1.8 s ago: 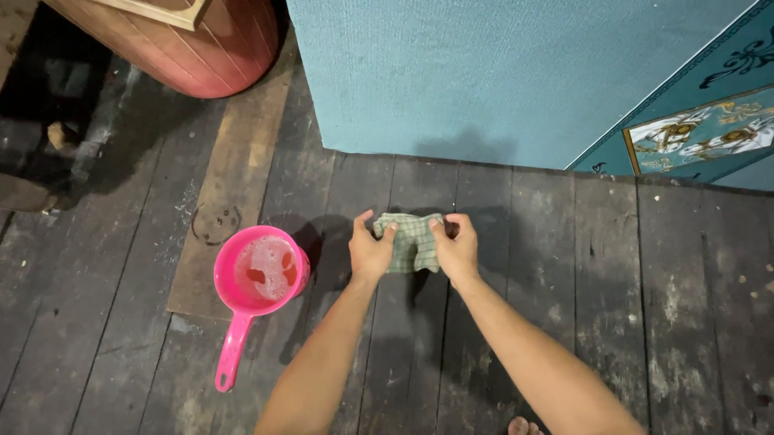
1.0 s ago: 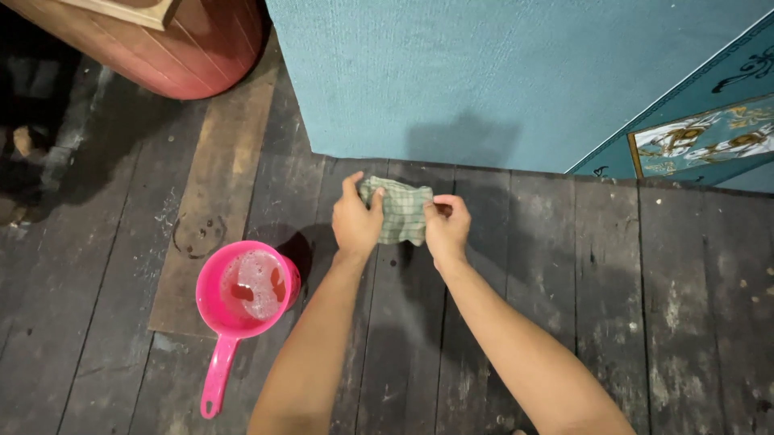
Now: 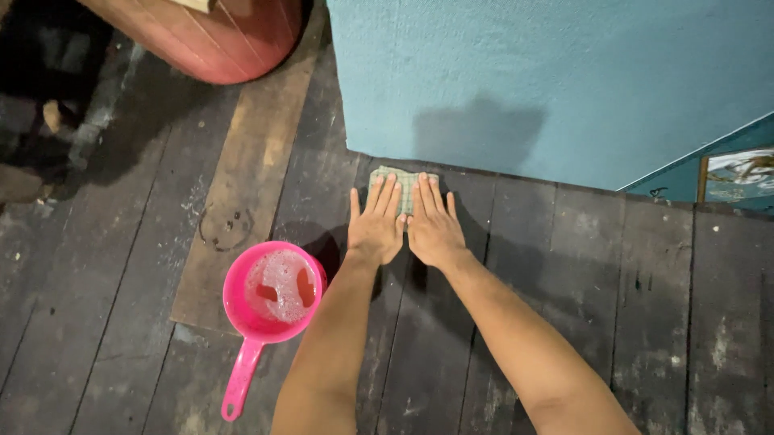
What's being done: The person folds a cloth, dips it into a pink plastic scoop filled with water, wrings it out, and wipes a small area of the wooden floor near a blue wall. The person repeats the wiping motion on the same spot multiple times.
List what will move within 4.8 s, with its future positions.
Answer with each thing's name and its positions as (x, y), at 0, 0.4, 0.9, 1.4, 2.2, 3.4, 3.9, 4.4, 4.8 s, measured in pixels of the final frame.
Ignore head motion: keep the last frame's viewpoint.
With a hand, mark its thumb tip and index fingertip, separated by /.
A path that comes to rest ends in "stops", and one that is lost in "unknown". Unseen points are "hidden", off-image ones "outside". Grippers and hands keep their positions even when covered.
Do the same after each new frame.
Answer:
green checked cloth: (403, 193) (404, 184) (403, 183) (403, 184) (404, 188) (404, 206) (404, 180) (405, 211) (401, 249)
left hand: (404, 214)/(398, 184) (402, 202)/(398, 172) (402, 202)/(398, 170) (404, 206)/(398, 177) (385, 223)/(397, 185) (390, 239)/(397, 200) (393, 213)/(399, 172) (392, 248)/(399, 208) (392, 287)/(394, 242)
right hand: (410, 219)/(416, 187) (407, 208)/(416, 174) (406, 203)/(411, 177) (410, 206)/(411, 178) (423, 226)/(411, 190) (421, 236)/(409, 206) (421, 210)/(411, 178) (423, 245)/(411, 215) (416, 283)/(407, 253)

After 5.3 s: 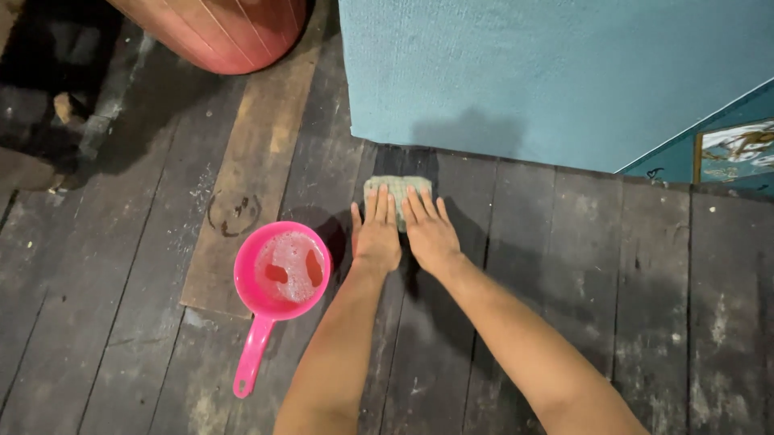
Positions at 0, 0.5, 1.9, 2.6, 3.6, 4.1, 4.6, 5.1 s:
green checked cloth: (398, 202) (391, 169) (387, 181) (399, 194) (451, 230) (456, 176) (463, 223) (463, 256)
left hand: (391, 232)/(390, 194) (381, 202)/(383, 163) (383, 216)/(380, 176) (394, 230)/(386, 186) (439, 263)/(448, 224) (441, 204)/(452, 168) (445, 259)/(460, 219) (451, 288)/(463, 253)
right hand: (415, 230)/(402, 200) (407, 197)/(397, 170) (407, 213)/(394, 183) (418, 225)/(406, 199) (460, 257)/(454, 229) (468, 201)/(462, 173) (474, 255)/(466, 226) (464, 284)/(464, 256)

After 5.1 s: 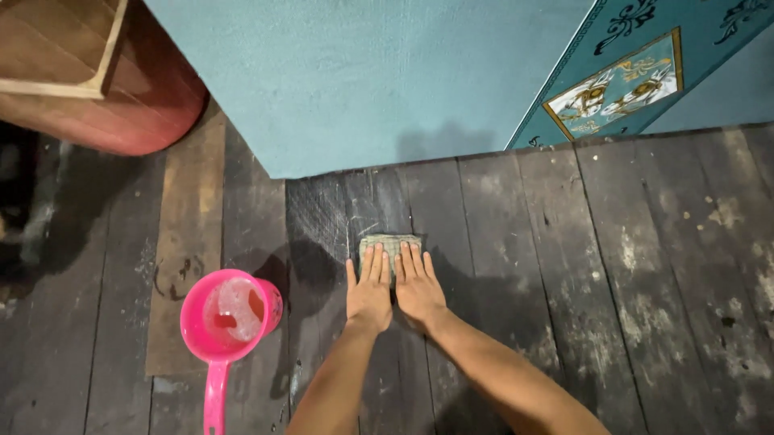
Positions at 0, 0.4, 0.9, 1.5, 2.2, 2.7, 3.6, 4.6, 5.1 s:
green checked cloth: (391, 257) (383, 215) (380, 181) (385, 246) (380, 226) (372, 185) (386, 281) (371, 183) (383, 247)
left hand: (381, 288)/(386, 254) (376, 251)/(378, 212) (371, 215)/(374, 178) (375, 284)/(379, 243) (374, 261)/(377, 223) (364, 213)/(368, 180) (379, 317)/(382, 278) (364, 213)/(367, 181) (373, 284)/(379, 244)
right hand: (402, 281)/(397, 257) (398, 236)/(391, 211) (395, 201)/(386, 177) (406, 273)/(393, 246) (394, 245)/(385, 223) (385, 202)/(378, 181) (402, 308)/(393, 282) (386, 203)/(375, 181) (399, 271)/(388, 247)

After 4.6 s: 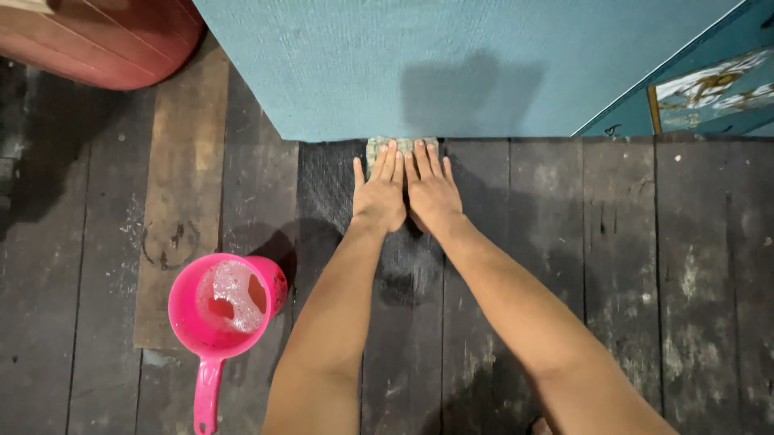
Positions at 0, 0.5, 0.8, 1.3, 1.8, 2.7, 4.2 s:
green checked cloth: (403, 158) (408, 239) (412, 290) (411, 260) (408, 163) (410, 278) (410, 225)
left hand: (390, 195)/(397, 154) (394, 283)/(405, 236) (400, 336)/(411, 289) (403, 306)/(409, 257) (395, 202)/(405, 159) (397, 321)/(408, 277) (395, 264)/(407, 223)
right hand: (418, 185)/(407, 155) (423, 267)/(414, 237) (426, 320)/(416, 288) (421, 291)/(414, 257) (417, 192)/(413, 159) (427, 316)/(415, 278) (422, 257)/(413, 224)

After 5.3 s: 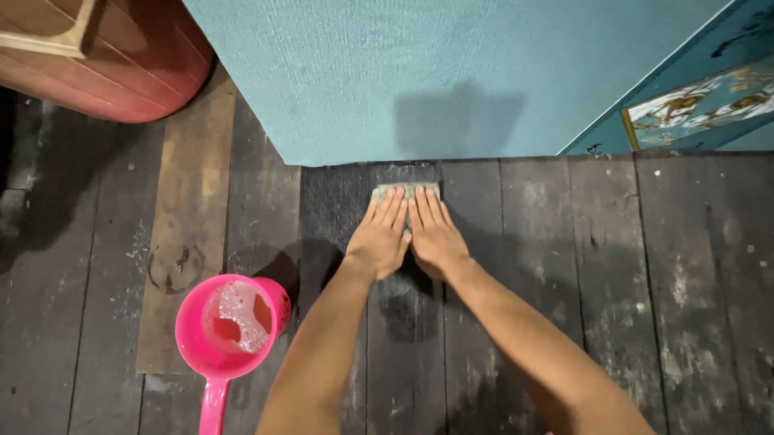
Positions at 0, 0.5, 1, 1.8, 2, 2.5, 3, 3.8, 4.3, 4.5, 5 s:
green checked cloth: (406, 205) (406, 198) (410, 292) (405, 199) (404, 181) (408, 227) (409, 307) (403, 181) (403, 215) (408, 264) (407, 291)
left hand: (412, 237)/(406, 203) (394, 240)/(403, 202) (401, 330)/(409, 291) (395, 236)/(403, 196) (394, 219)/(402, 180) (393, 271)/(407, 228) (402, 344)/(409, 305) (391, 214)/(400, 177) (391, 258)/(401, 217) (397, 305)/(407, 263) (401, 332)/(407, 290)
right hand: (412, 236)/(411, 203) (426, 235)/(412, 199) (424, 324)/(414, 291) (418, 225)/(410, 194) (417, 207)/(409, 178) (423, 265)/(413, 227) (419, 344)/(415, 308) (413, 202)/(407, 174) (416, 250)/(407, 218) (421, 296)/(411, 264) (418, 326)/(411, 290)

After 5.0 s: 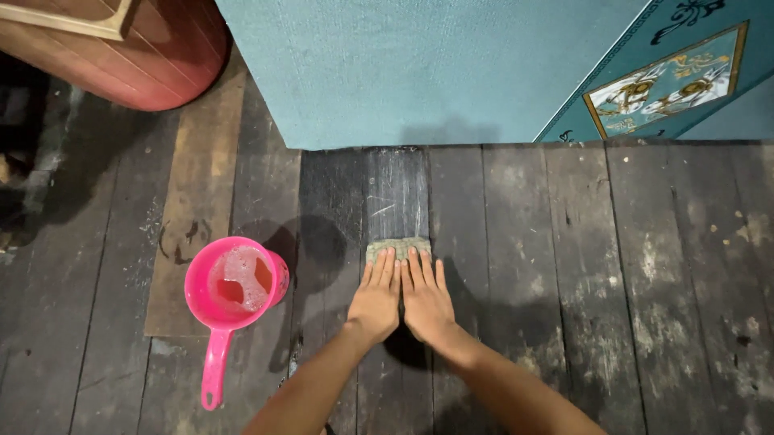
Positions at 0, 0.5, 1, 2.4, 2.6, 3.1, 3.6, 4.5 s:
green checked cloth: (399, 261) (396, 189) (394, 165) (394, 263) (394, 263) (394, 263) (394, 263) (398, 247)
pink plastic scoop: (233, 286) (233, 286) (233, 286) (236, 284) (237, 284) (173, 264) (146, 261) (155, 262)
left hand: (393, 299)/(399, 262) (389, 230)/(394, 191) (386, 199)/(393, 164) (197, 283)/(194, 259) (199, 285)/(203, 268) (137, 263)/(139, 252) (119, 268)/(110, 243) (395, 272)/(402, 252)
right hand: (409, 294)/(403, 261) (406, 216)/(401, 189) (407, 189)/(399, 164) (264, 281)/(279, 266) (267, 279)/(274, 265) (210, 254)/(220, 241) (172, 249)/(193, 234) (418, 273)/(409, 250)

